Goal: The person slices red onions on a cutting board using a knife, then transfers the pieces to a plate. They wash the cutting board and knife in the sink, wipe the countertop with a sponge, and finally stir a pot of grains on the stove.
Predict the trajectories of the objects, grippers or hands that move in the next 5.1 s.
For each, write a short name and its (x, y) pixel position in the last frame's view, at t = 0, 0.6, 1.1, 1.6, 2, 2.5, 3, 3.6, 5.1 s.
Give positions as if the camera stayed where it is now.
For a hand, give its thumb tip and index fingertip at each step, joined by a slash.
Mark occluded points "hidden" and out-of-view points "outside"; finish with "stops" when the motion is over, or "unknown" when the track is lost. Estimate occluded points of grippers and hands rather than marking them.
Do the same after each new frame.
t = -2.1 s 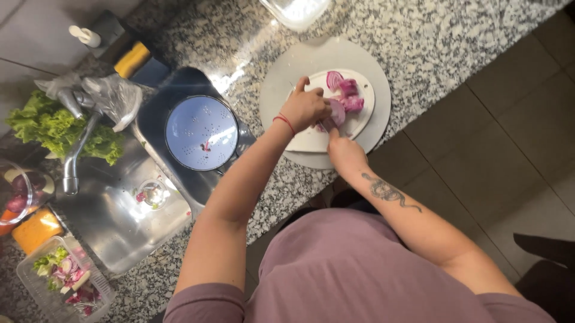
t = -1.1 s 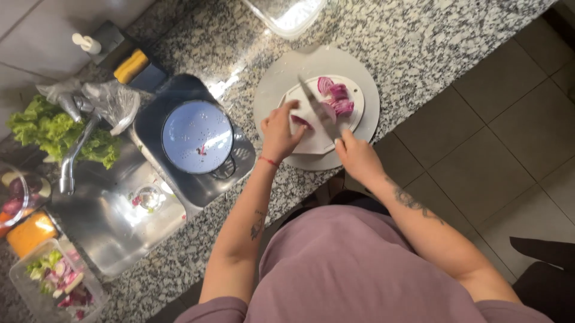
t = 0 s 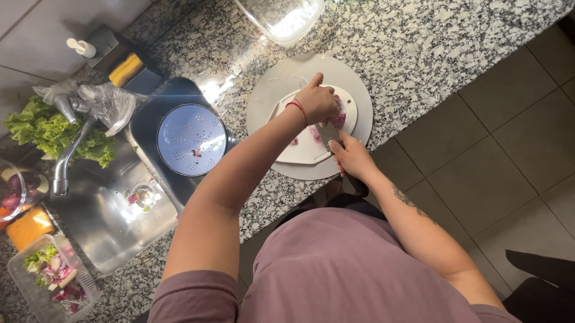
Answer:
black-handled kitchen knife: (332, 140) (352, 128) (372, 152) (358, 157) (347, 153) (331, 148) (334, 141) (340, 137) (336, 128)
red onion chunk: (318, 125) (319, 128) (319, 127) (322, 131) (315, 124) (307, 127) (310, 124) (311, 123) (307, 119)
left hand: (322, 126)/(327, 117) (302, 134)/(323, 114) (312, 138)/(321, 111) (314, 141)/(321, 122) (311, 134)/(306, 115) (309, 138)/(298, 113) (310, 138)/(300, 122) (314, 135)/(302, 121) (306, 133)/(299, 116)
right hand: (332, 143)/(329, 147) (356, 139)/(357, 149) (376, 163)/(377, 176) (366, 172)/(367, 180) (356, 169)/(360, 167) (340, 165)/(344, 165) (338, 156)/(345, 155) (346, 151)/(351, 153) (341, 142)/(349, 146)

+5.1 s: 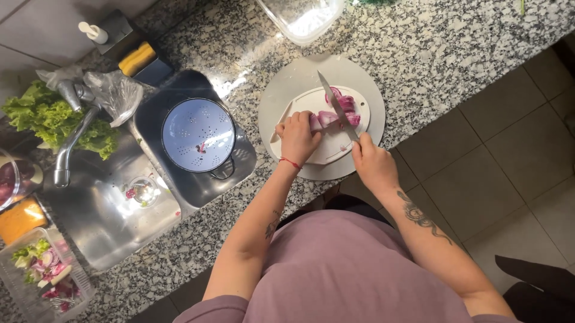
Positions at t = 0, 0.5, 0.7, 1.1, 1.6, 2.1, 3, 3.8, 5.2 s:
black-handled kitchen knife: (350, 132) (357, 143) (345, 154) (346, 161) (362, 177) (347, 160) (339, 151) (333, 150) (343, 156)
red onion chunk: (318, 121) (312, 109) stops
red onion wedge: (290, 139) (290, 139) (297, 136) (302, 144) (313, 148) (318, 144) (319, 143) (319, 142) (313, 138)
left hand: (317, 135)/(310, 117) (294, 117)/(293, 97) (291, 144)/(290, 134) (299, 148)/(295, 143) (313, 150)/(312, 143) (315, 146)/(315, 138) (318, 147)/(316, 139) (315, 145)/(317, 137) (313, 147)/(310, 131)
right hand: (355, 146)/(362, 150) (362, 156)/(369, 158) (354, 167)/(359, 170) (354, 174)/(361, 175) (373, 185)/(379, 183) (356, 167)/(357, 163) (345, 157)/(344, 150) (340, 153)/(341, 158) (348, 165)/(353, 162)

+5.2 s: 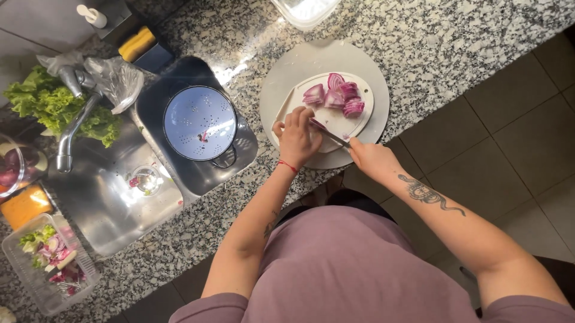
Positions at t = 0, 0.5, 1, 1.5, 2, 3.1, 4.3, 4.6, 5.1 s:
black-handled kitchen knife: (346, 144) (361, 148) (361, 154) (358, 153) (374, 151) (329, 160) (205, 214) (211, 205) (369, 110)
red onion wedge: (315, 125) (331, 118) stops
left hand: (315, 134)/(312, 117) (297, 131)/(302, 113) (327, 130)/(320, 118) (327, 127)/(319, 118) (320, 134)/(321, 117) (269, 145)/(266, 143) (102, 229)/(98, 223) (144, 201)/(148, 216) (231, 173)/(223, 152)
right hand: (351, 152)/(357, 150) (371, 157)/(375, 152) (369, 169)/(374, 166) (366, 164)/(372, 166) (376, 162)/(383, 158) (326, 155)/(327, 155) (229, 221)/(211, 206) (237, 218)/(222, 202) (379, 134)/(376, 114)

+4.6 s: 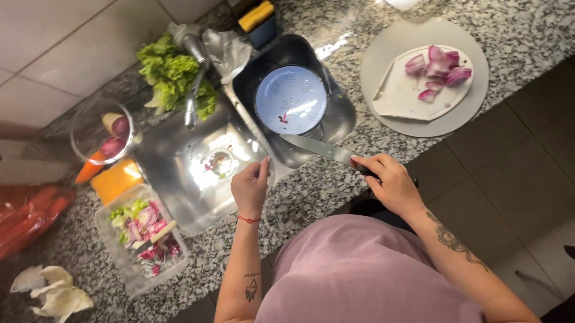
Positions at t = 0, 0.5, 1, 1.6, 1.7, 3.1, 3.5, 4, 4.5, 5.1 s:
black-handled kitchen knife: (346, 158) (481, 75) (503, 41) (511, 41) stops
white cabinet door: hidden hidden hidden hidden hidden hidden hidden (346, 198) (381, 198) (464, 220)
left hand: (269, 160)/(269, 176) (353, 134)/(346, 113) (431, 104)/(420, 92) (511, 88)/(491, 59) (435, 95)/(437, 99) (410, 120)/(404, 126) (366, 218)/(356, 207) (333, 213)/(328, 217) (376, 252)/(372, 251) outside/(462, 307)
right hand: (367, 174)/(353, 157) (494, 96)/(497, 74) (521, 55)/(520, 37) (480, 47)/outside (494, 47)/(510, 2) (491, 87)/(494, 54) (458, 102)/(459, 72) (489, 152)/(486, 130) (518, 245)/(511, 230) (471, 261)/(458, 235)

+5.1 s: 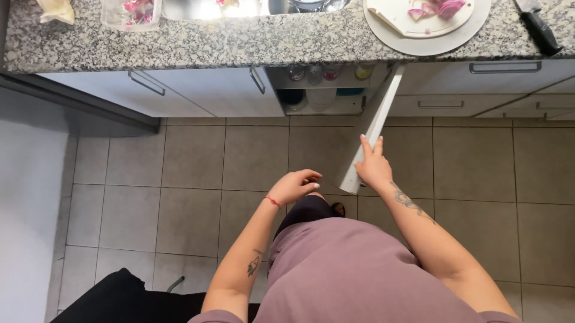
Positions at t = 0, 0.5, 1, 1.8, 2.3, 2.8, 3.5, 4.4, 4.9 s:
black-handled kitchen knife: (532, 18) (532, 18) (532, 18) (532, 18) (532, 18) (532, 18) (532, 18) (532, 18) outside
small square white plate: hidden hidden hidden hidden (319, 95) (317, 107) (346, 64) (351, 24) outside
white cabinet door: (374, 126) (396, 133) (396, 124) (394, 114) (394, 118) (394, 122) (355, 139) hidden hidden
left hand: (316, 186)/(320, 177) (296, 190)/(298, 181) (294, 157)/(298, 154) (301, 117)/(298, 113) (312, 98)/(303, 97) (302, 114)/(303, 116) (307, 66)/(314, 55) (316, 35)/(318, 25) outside
right hand: (357, 164)/(363, 139) (422, 173)/(414, 152) (414, 164)/(412, 150) (406, 126)/(420, 117) unknown

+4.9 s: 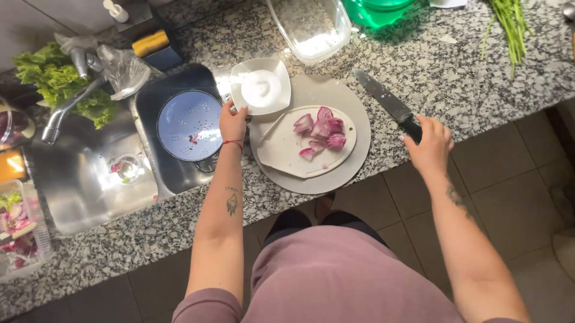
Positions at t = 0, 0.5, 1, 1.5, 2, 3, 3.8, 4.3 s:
black-handled kitchen knife: (397, 109) (401, 125) (380, 116) (351, 106) (251, 50) stops
small white cutting board: (307, 142) (310, 145) (311, 149) (280, 149) (250, 125) (245, 126) (250, 137) (252, 138)
bunch of red onion slices: (336, 134) (336, 134) (336, 134) (336, 134) (259, 99) (257, 85) (249, 68) (249, 68)
red onion piece: (321, 129) (321, 129) (321, 129) (321, 129) (321, 129) (321, 129) (321, 129) (257, 127)
left hand: (245, 108)/(235, 101) (275, 127)/(276, 110) (268, 135)/(270, 136) (228, 140)/(233, 141) (194, 122)/(200, 124) (189, 122)/(195, 124) (191, 133)/(197, 135) (195, 132)/(201, 134)
right hand: (406, 138)/(418, 118) (405, 143)/(408, 131) (394, 139)/(398, 132) (375, 130)/(378, 119) (265, 120)/(246, 76) (263, 100)/(249, 75) (245, 102)/(242, 99) (251, 132)/(242, 116)

